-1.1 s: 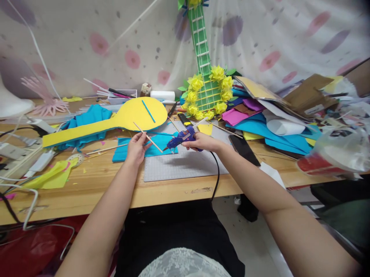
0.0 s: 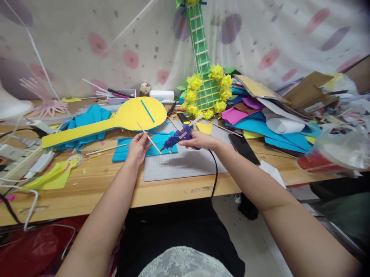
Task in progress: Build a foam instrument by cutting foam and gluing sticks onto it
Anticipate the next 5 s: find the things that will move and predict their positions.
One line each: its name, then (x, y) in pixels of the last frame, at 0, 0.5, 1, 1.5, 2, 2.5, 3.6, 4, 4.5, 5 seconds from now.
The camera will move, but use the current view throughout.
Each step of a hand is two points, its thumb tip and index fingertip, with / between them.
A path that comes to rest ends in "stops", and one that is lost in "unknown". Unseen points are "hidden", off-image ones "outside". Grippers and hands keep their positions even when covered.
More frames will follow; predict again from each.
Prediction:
thin wooden stick: (149, 138) (150, 139) (152, 139) (152, 140) (154, 140) (155, 142) stops
blue hot glue gun: (179, 136) (177, 134) (175, 134) (174, 132) (174, 131) (175, 129) (178, 125) (176, 127) (178, 125) (180, 123)
left hand: (148, 132)/(147, 133) (150, 132)/(148, 133) (152, 133)/(151, 134) (152, 134)/(152, 134) (154, 135)/(155, 135) (156, 136)/(156, 136) (158, 137)/(158, 138) (158, 137)/(157, 138) (158, 137)/(158, 138) (159, 138)/(160, 139)
right hand: (178, 144)/(186, 147) (176, 142)/(184, 145) (174, 141)/(183, 143) (173, 139)/(181, 141) (173, 138)/(182, 141) (173, 136)/(182, 139) (175, 132)/(181, 133) (174, 134)/(180, 136) (175, 132)/(180, 133) (176, 130)/(181, 131)

